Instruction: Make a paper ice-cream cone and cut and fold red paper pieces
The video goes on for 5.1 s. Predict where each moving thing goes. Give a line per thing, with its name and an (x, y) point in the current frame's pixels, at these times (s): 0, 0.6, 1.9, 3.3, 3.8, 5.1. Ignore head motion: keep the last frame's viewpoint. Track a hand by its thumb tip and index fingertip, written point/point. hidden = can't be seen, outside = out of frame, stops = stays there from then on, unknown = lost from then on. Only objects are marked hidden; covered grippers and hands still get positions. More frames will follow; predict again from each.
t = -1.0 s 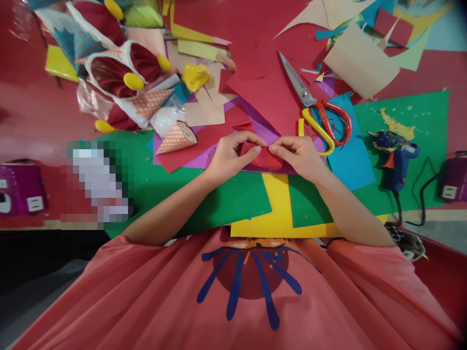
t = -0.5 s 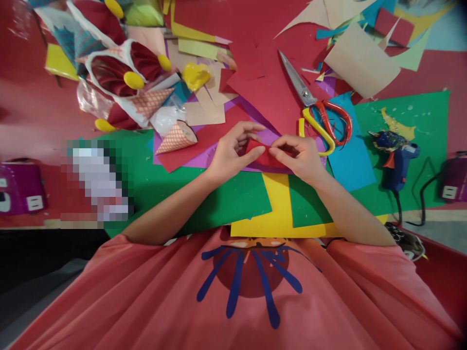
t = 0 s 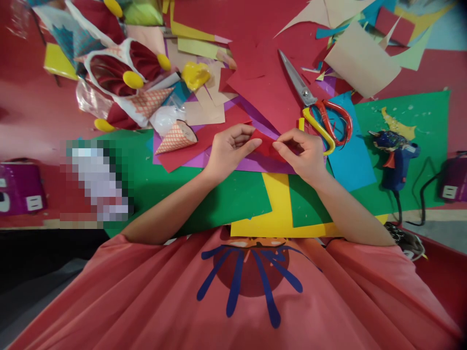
small red paper square: (265, 146) (264, 157) (260, 159) (264, 149) (263, 153) (269, 142)
left hand: (265, 141)/(257, 137) (263, 141)/(259, 137) (264, 140)/(259, 135) (264, 139)/(248, 152) (260, 137)/(245, 149) (269, 140)/(251, 157)
right hand: (273, 143)/(274, 149) (262, 159)/(274, 161) (260, 161)/(272, 168) (263, 153)/(277, 160) (262, 158)/(275, 163) (270, 144)/(279, 153)

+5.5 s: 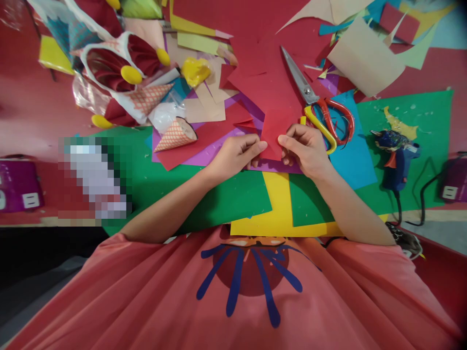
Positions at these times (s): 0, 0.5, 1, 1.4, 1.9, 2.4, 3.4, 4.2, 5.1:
small red paper square: (274, 136) (274, 135) (271, 130) (266, 134) (271, 130) (271, 129) (268, 134) (269, 138) (264, 142)
left hand: (274, 142)/(254, 157) (273, 141)/(255, 157) (270, 137)/(252, 155) (262, 132)/(250, 150) (268, 137)/(249, 152) (261, 145)/(251, 157) (259, 144)/(246, 156) (262, 147)/(248, 160) (256, 137)/(233, 156)
right hand: (277, 136)/(285, 146) (276, 137)/(284, 145) (268, 149)/(279, 159) (264, 158)/(277, 164) (265, 150)/(279, 158) (266, 150)/(277, 160) (278, 137)/(280, 145) (280, 139)/(281, 146) (278, 148)/(280, 154)

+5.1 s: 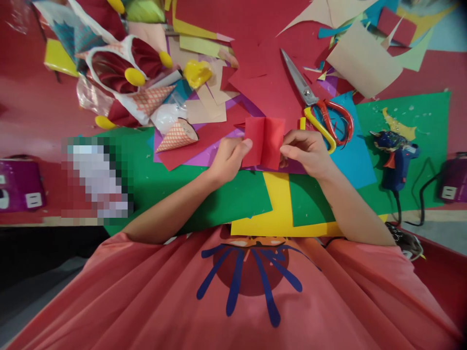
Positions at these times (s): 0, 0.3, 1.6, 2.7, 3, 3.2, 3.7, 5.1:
small red paper square: (264, 143) (263, 133) (269, 128) (270, 133) (269, 138) (267, 139) (268, 147) (266, 149)
left hand: (257, 138)/(234, 157) (250, 126)/(225, 145) (245, 127)/(255, 126) (263, 148)/(262, 143) (265, 146)/(258, 139) (266, 148)/(259, 121) (267, 150)/(265, 135) (263, 144)/(260, 140)
right hand: (278, 149)/(280, 155) (284, 137)/(289, 145) (284, 139)/(278, 134) (277, 147)/(281, 143) (276, 145)/(282, 148) (274, 147)/(282, 143) (271, 147)/(271, 141) (268, 147)/(274, 151)

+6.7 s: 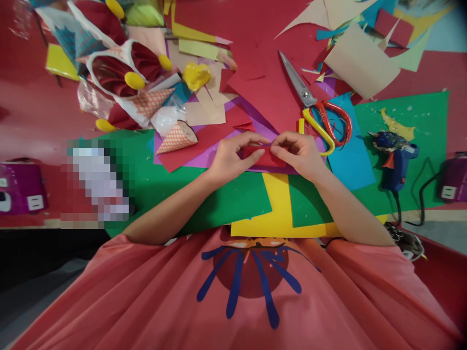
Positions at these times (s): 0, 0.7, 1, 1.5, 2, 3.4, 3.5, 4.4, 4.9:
small red paper square: (266, 156) (265, 163) (268, 146) (269, 143) (268, 145) (270, 141) (270, 141) (271, 139) (273, 137)
left hand: (264, 151)/(266, 143) (270, 157)/(265, 139) (269, 151)/(266, 144) (268, 143)/(254, 150) (266, 142)/(252, 150) (267, 141)/(252, 154) stops
right hand: (267, 149)/(273, 153) (270, 161)/(275, 164) (274, 145)/(281, 152) (275, 142)/(282, 149) (272, 145)/(281, 151) (272, 144)/(282, 148) (273, 143)/(282, 148) (275, 140)/(285, 147) (275, 139)/(286, 145)

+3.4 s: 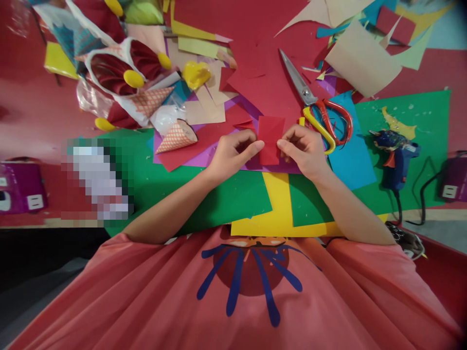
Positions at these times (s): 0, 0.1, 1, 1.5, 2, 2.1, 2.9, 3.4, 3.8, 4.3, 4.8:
left hand: (268, 140)/(252, 153) (269, 141)/(252, 155) (270, 141)/(252, 155) (269, 141)/(254, 154) (268, 143)/(253, 154) (266, 145)/(253, 155) (263, 145)/(266, 144) (262, 144)/(268, 131) (269, 156)/(271, 122) (268, 157)/(271, 114) (268, 158)/(270, 113)
right hand: (273, 143)/(283, 147) (274, 141)/(283, 146) (276, 139)/(285, 146) (276, 137)/(287, 144) (280, 133)/(287, 142) (280, 133)/(287, 142) (278, 136)/(285, 144) (275, 136)/(284, 144) (278, 133)/(285, 142) (284, 129)/(282, 141) (278, 136)/(283, 148)

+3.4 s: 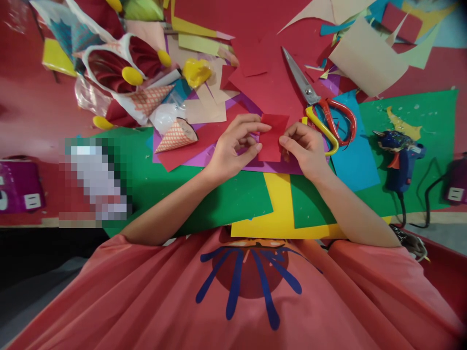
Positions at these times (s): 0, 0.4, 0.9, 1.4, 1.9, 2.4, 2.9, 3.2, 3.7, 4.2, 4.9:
small red paper square: (273, 137) (274, 136) (273, 136) (273, 137) (275, 143) (272, 143) (267, 138) (270, 138) (279, 135) (284, 144) (273, 160)
left hand: (264, 144)/(270, 131) (271, 156)/(273, 121) (269, 158)/(273, 113) (270, 159)/(272, 113) (268, 150)/(269, 117) (260, 142)/(259, 136) (262, 139)/(257, 134) (263, 140)/(255, 135) (269, 145)/(262, 148) (270, 158)/(278, 141) (265, 153)/(261, 157)
right hand: (277, 136)/(286, 144) (280, 133)/(287, 142) (287, 129)/(284, 141) (280, 136)/(285, 148) (275, 142)/(289, 151) (285, 130)/(292, 146) (278, 140)/(289, 145) (274, 144)/(276, 140) (274, 136)/(275, 134) (279, 134)/(281, 140) (266, 159)/(271, 158)

